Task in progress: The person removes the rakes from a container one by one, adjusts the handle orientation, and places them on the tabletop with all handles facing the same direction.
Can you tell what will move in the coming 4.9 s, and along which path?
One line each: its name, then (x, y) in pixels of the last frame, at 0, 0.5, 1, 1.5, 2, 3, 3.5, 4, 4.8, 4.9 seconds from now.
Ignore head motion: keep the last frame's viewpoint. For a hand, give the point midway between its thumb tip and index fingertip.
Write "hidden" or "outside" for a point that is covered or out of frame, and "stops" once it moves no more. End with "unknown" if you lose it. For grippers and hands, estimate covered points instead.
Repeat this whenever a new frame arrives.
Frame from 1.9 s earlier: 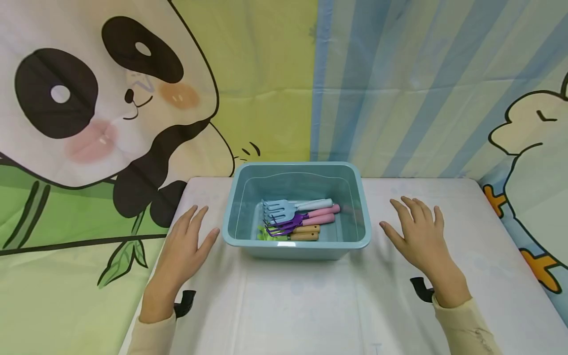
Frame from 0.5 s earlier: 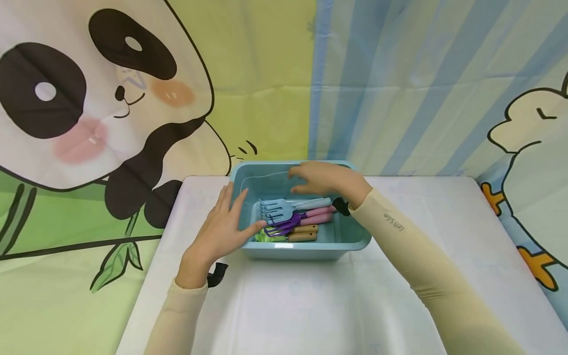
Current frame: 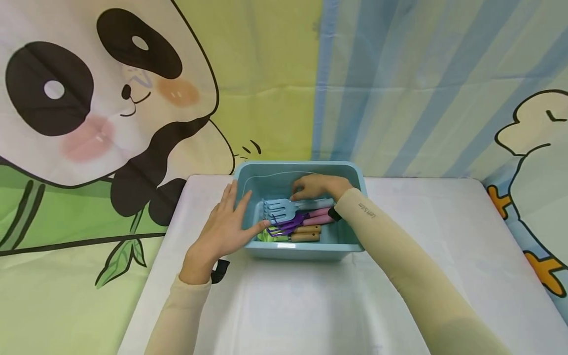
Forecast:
light blue hand rake: (298, 206) (300, 207) (301, 207) (302, 209) (300, 205) (336, 176) (386, 173) (393, 192) (391, 214) (391, 214)
right hand: (289, 200) (299, 206) (304, 211) (305, 212) (302, 206) (339, 178) (383, 175) (391, 197) (389, 218) (389, 218)

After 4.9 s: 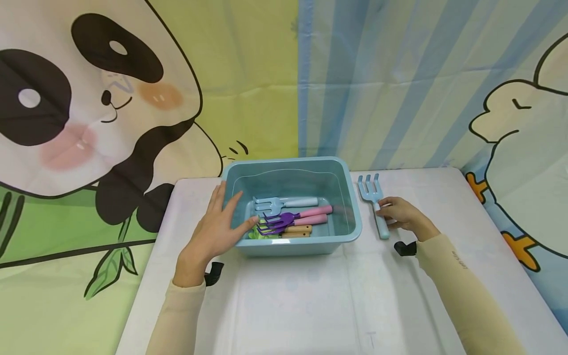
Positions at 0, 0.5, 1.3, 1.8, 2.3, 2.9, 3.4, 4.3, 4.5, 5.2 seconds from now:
right hand: (375, 210) (375, 209) (376, 208) (378, 201) (366, 170) (303, 157) (277, 188) (296, 214) (297, 217) (302, 215)

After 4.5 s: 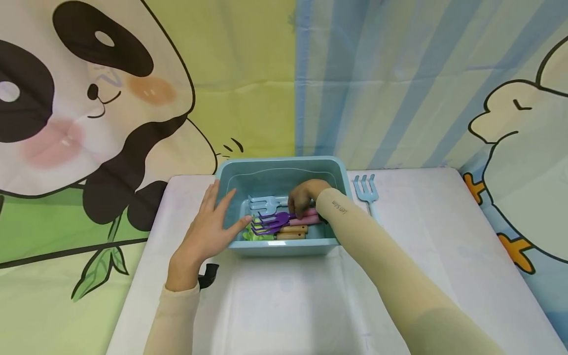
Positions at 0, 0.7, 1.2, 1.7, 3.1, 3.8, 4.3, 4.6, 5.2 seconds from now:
purple rake with pink handle: (294, 215) (295, 213) (288, 206) (288, 207) (312, 179) (367, 171) (396, 189) (398, 198) (397, 204)
right hand: (293, 217) (298, 216) (286, 211) (284, 211) (310, 184) (363, 174) (391, 191) (394, 198) (394, 207)

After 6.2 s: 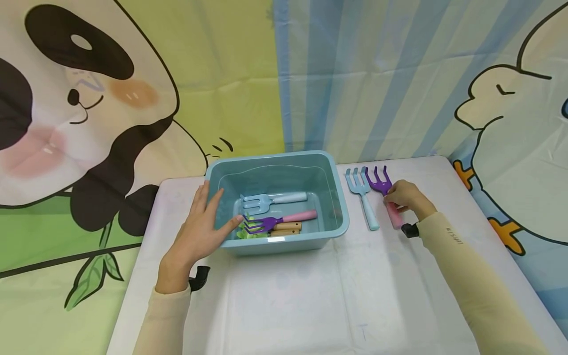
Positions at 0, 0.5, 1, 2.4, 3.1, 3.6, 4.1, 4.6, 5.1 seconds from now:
purple rake with pink handle: (283, 219) (283, 219) (283, 219) (283, 219) (282, 219) (283, 220) (284, 219) (277, 210) (279, 190)
right hand: (386, 200) (379, 184) (344, 160) (267, 203) (282, 220) (286, 222) (287, 220) (277, 212) (279, 195)

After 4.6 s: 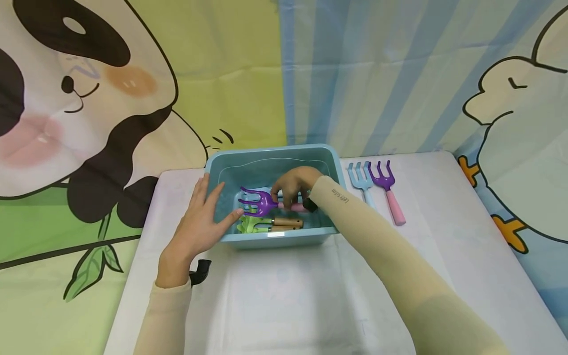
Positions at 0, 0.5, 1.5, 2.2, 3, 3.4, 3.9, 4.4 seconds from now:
purple rake with pink handle: (279, 205) (281, 185) (352, 161) (408, 176) (417, 191) stops
right hand: (279, 208) (280, 190) (350, 164) (404, 178) (416, 192) stops

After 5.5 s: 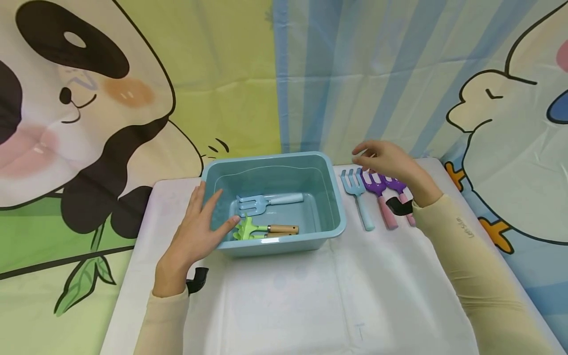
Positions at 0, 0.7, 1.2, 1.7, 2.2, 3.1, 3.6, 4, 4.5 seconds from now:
light blue hand rake: (269, 201) (269, 201) (269, 201) (269, 201) (270, 203) (276, 205) (272, 197) (276, 186) (301, 169)
right hand: (352, 158) (272, 170) (263, 194) (271, 200) (272, 203) (277, 207) (271, 200) (276, 192) (302, 178)

